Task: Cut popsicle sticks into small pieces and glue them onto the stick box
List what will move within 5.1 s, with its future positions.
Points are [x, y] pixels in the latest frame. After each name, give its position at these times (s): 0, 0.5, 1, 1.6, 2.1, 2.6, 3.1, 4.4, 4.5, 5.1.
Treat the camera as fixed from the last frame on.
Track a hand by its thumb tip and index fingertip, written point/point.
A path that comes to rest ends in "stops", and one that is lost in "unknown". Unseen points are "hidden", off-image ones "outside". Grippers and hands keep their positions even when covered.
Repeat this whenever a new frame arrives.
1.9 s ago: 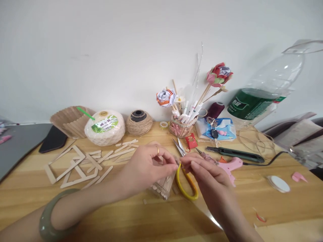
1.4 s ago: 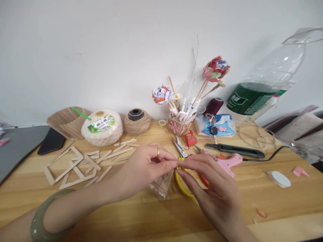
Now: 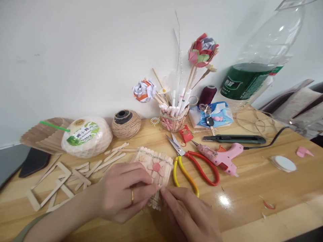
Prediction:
popsicle stick box with pink flower: [151, 175] [151, 175] [151, 175] [151, 175] [151, 175] [151, 175] [151, 175] [127, 174] [130, 165] [129, 161]
small cut popsicle stick piece: [159, 187] [159, 188] [158, 186] [158, 182] [158, 183] [159, 184] [151, 175] [151, 175] [151, 175] [141, 171]
left hand: [148, 192]/[161, 192] [148, 192]/[160, 193] [145, 192]/[154, 195] [147, 189]/[155, 190] [147, 187]/[154, 190] [153, 187]/[154, 191] [147, 193]/[153, 183] [127, 193]/[127, 189] [123, 180]/[126, 178] [123, 174]/[124, 177]
right hand: [175, 207]/[159, 191] [173, 204]/[161, 190] [170, 195]/[161, 189] [171, 191]/[162, 187] [168, 193]/[160, 187] [169, 191]/[161, 187] [175, 182]/[167, 179] [143, 182]/[133, 184] [144, 178]/[136, 180] [134, 173]/[129, 176]

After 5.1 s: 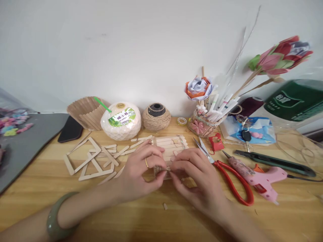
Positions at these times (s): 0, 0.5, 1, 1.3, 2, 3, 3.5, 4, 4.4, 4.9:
left hand: [164, 167]/[167, 171] [164, 165]/[166, 171] [165, 165]/[167, 172] [165, 165]/[167, 171] [165, 165]/[169, 169] [165, 165]/[168, 171] [160, 168]/[168, 165] [165, 167]/[166, 166] [163, 162]/[168, 163] [166, 156]/[169, 160]
right hand: [174, 170]/[171, 172] [173, 167]/[170, 171] [173, 167]/[170, 170] [174, 167]/[171, 171] [174, 167]/[171, 169] [179, 171]/[173, 171] [222, 146]/[219, 146] [195, 152]/[193, 155] [194, 153]/[191, 154] [193, 155]/[190, 155]

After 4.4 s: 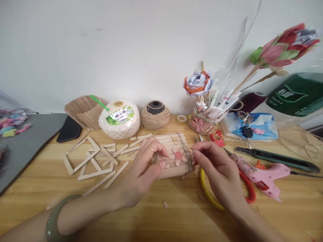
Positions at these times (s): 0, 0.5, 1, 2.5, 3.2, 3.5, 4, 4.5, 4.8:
left hand: [162, 160]/[167, 161] [165, 154]/[168, 158] [160, 147]/[162, 157] [170, 159]/[176, 140] [170, 160]/[177, 141] [169, 160]/[177, 141] [172, 162]/[177, 141] stops
right hand: [193, 151]/[191, 152] [193, 153]/[190, 152] [179, 166]/[173, 164] [173, 162]/[181, 140] stops

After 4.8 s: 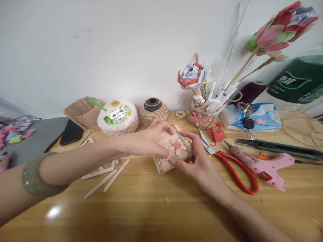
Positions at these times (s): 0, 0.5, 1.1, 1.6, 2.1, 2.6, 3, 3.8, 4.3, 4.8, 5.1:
left hand: [172, 154]/[174, 136] [173, 146]/[175, 136] [173, 151]/[174, 137] [175, 152]/[174, 137] [173, 152]/[174, 137] [176, 153]/[174, 136] [173, 153]/[174, 136] [171, 153]/[174, 137] [170, 156]/[173, 137] [168, 155]/[174, 137] [166, 157]/[174, 138]
right hand: [170, 157]/[179, 134] [173, 154]/[179, 134] [172, 152]/[179, 135] [172, 152]/[179, 134] [172, 152]/[179, 135] [180, 160]/[179, 135] stops

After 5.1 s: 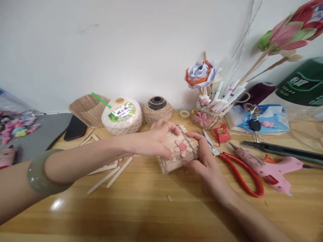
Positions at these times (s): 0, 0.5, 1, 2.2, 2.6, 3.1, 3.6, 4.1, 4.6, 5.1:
left hand: [171, 157]/[179, 138] [169, 158]/[178, 138] [169, 159]/[179, 137] [166, 157]/[180, 137] [169, 141]/[178, 136] [172, 153]/[175, 150] [173, 154]/[177, 155] [175, 155]/[178, 155] [174, 154]/[179, 157] [181, 157]/[183, 161]
right hand: [187, 161]/[185, 136] [186, 161]/[186, 136] [178, 155]/[185, 136] [180, 159]/[185, 136] [194, 152]/[189, 140] [186, 160]/[182, 157] [192, 164]/[182, 161] [188, 163]/[183, 165] [201, 155]/[199, 162] [206, 150]/[206, 154]

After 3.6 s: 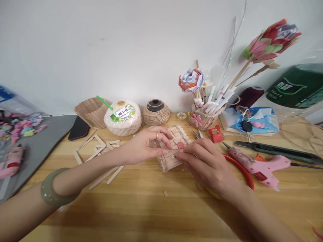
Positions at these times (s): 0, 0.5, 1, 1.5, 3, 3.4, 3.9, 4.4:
popsicle stick box with pink flower: [173, 148] [173, 148] [173, 149] [174, 149] [174, 150] [163, 142] [170, 147] [173, 149]
left hand: [168, 150]/[172, 151] [169, 150]/[172, 151] [169, 150]/[173, 153] [175, 152]/[176, 157] [160, 169]/[191, 138] [167, 163]/[172, 125] [176, 160]/[170, 121] [180, 161]/[175, 122]
right hand: [184, 159]/[175, 156] [181, 158]/[177, 160] [192, 151]/[190, 156] [197, 146]/[196, 149] [223, 134]/[219, 138] [207, 141]/[205, 144] [186, 168]/[186, 166] [187, 173]/[184, 167]

